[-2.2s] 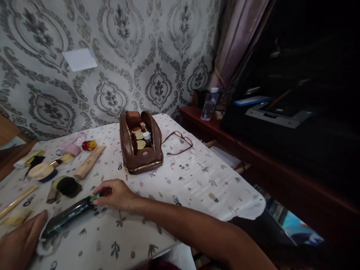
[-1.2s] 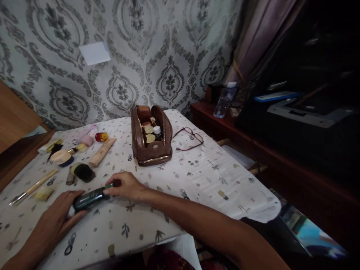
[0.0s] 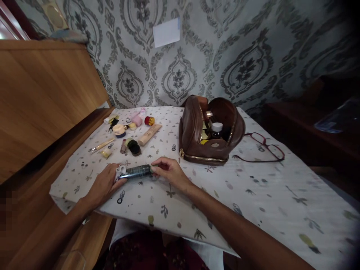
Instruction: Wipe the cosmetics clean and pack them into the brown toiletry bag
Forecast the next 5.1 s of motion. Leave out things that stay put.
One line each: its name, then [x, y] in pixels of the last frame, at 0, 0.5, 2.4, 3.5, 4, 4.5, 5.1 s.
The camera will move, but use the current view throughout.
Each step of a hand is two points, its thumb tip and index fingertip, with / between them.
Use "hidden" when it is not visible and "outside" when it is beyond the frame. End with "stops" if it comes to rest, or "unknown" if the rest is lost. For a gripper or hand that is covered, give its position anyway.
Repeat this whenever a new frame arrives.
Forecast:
dark green bottle: [137, 172] [138, 171] [280, 76] [203, 102] hidden hidden [202, 108]
white wipe: [119, 173] [116, 177] [156, 145] [154, 154] stops
left hand: [125, 176]/[122, 171] [122, 177]/[113, 181] [165, 136]/[155, 149] [159, 148]/[148, 157] [163, 148]/[151, 156] [161, 149]/[150, 156] [161, 150]/[151, 157]
right hand: [150, 169]/[152, 167] [150, 174]/[152, 168] [313, 70]/[314, 59] [203, 107]/[199, 106] unknown

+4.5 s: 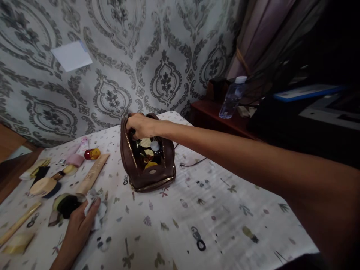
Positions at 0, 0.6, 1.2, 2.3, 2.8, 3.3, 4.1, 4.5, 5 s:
white wipe: [96, 208] [97, 209] [97, 208] [99, 215] [63, 202] [44, 204] [12, 207] [27, 256] [59, 258]
pink tube with silver cap: [73, 151] [73, 151] [73, 151] [73, 151] [73, 151] [74, 154] [67, 166] [86, 230] [100, 224]
left hand: [100, 200]/[89, 215] [100, 201]/[89, 217] [103, 200]/[91, 218] [101, 202]/[91, 217] [59, 200]/[63, 185] [55, 152]/[53, 152] [24, 186]/[31, 182] [30, 269]/[43, 239] [58, 263]/[57, 235]

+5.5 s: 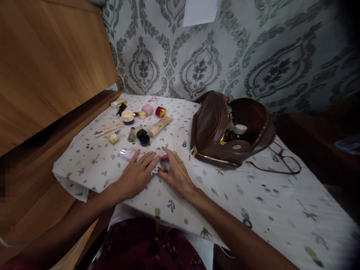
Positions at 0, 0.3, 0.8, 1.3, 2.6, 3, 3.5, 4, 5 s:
white wipe: [156, 167] [130, 157] [130, 163] [158, 169] [125, 178] [148, 189] [144, 181] [118, 177] [150, 180]
pink tube with silver cap: [133, 156] [145, 161] [147, 161] [130, 161] [141, 176] [122, 172] [116, 169] [134, 176] [115, 174]
left hand: [151, 170]/[160, 159] [130, 158]/[133, 147] [123, 165]/[136, 153] [149, 170]/[161, 158] [118, 176]/[131, 163] [151, 194]/[152, 175] [136, 188]/[145, 174] [119, 173]/[120, 158] [152, 178]/[149, 175]
right hand: [160, 170]/[160, 147] [157, 170]/[156, 152] [160, 166]/[159, 163] [163, 168]/[162, 169] [151, 178]/[150, 179] [154, 182]/[153, 182] [146, 187]/[147, 176] [143, 189]/[145, 174] [155, 180]/[152, 173]

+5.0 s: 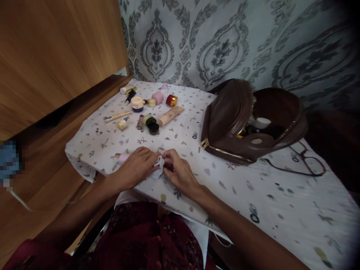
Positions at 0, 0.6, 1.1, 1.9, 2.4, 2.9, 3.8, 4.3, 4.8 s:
white wipe: [159, 167] [119, 151] [135, 161] [165, 146] [150, 128] [151, 146] [167, 141] [167, 154] [159, 143]
pink tube with silver cap: [125, 158] [139, 162] [149, 163] [156, 128] [153, 144] [160, 144] [184, 131] [193, 148] [187, 151]
left hand: [161, 166]/[158, 163] [115, 153]/[116, 155] [134, 166]/[138, 153] [175, 144]/[161, 133] [143, 115]/[141, 110] [160, 134]/[157, 141] [175, 147]/[174, 150] [177, 164]/[177, 153] [163, 146]/[159, 148]
right hand: [164, 168]/[161, 160] [157, 166]/[152, 161] [159, 165]/[152, 161] [162, 158]/[168, 147] [162, 161]/[163, 159] [175, 155]/[163, 165] [166, 158]/[164, 151] [162, 162]/[165, 157] [218, 152]/[202, 144]

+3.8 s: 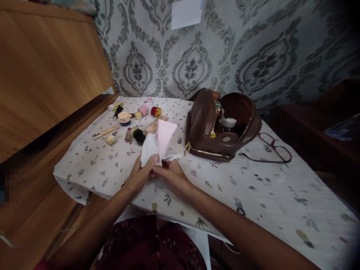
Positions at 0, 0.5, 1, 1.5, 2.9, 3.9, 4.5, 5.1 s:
white wipe: [150, 150] [151, 161] [144, 153] hidden [227, 110] [158, 127] [125, 142] [103, 134]
pink tube with silver cap: [164, 139] [175, 153] [169, 156] [322, 112] hidden [217, 98] stops
left hand: [157, 155]/[158, 158] [160, 169]/[160, 160] [148, 155]/[145, 158] unknown
right hand: [149, 165]/[149, 159] [147, 170]/[150, 165] [184, 153]/[177, 148] outside/[331, 109] unknown

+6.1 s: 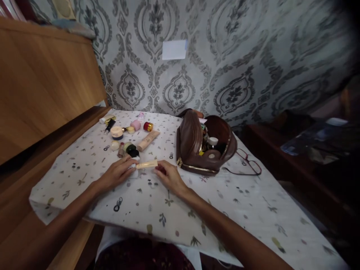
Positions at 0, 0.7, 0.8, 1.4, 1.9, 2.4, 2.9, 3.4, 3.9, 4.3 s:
white wipe: [133, 170] [151, 179] [156, 173] [154, 163] [128, 146] [158, 175] [138, 160] [142, 160] [154, 172] [150, 172]
slim cream tube with metallic cap: [147, 165] [154, 172] [158, 170] [152, 177] [145, 165] [149, 157] [145, 173] [149, 173] [155, 154] [163, 160]
left hand: [135, 168]/[139, 165] [153, 175]/[155, 163] [158, 176]/[161, 162] [154, 145]/[150, 148] [117, 129]/[126, 136] [167, 169]/[162, 166] [138, 140]/[135, 152] [143, 141]/[143, 155] [159, 157]/[161, 162] [157, 168]/[151, 176]
right hand: [154, 171]/[153, 170] [156, 170]/[157, 175] [156, 172]/[159, 177] [150, 184]/[148, 187] [150, 185]/[154, 184] [160, 181]/[163, 181] [150, 184]/[150, 188] [156, 180]/[148, 187] [157, 173]/[154, 178] [168, 165]/[164, 168]

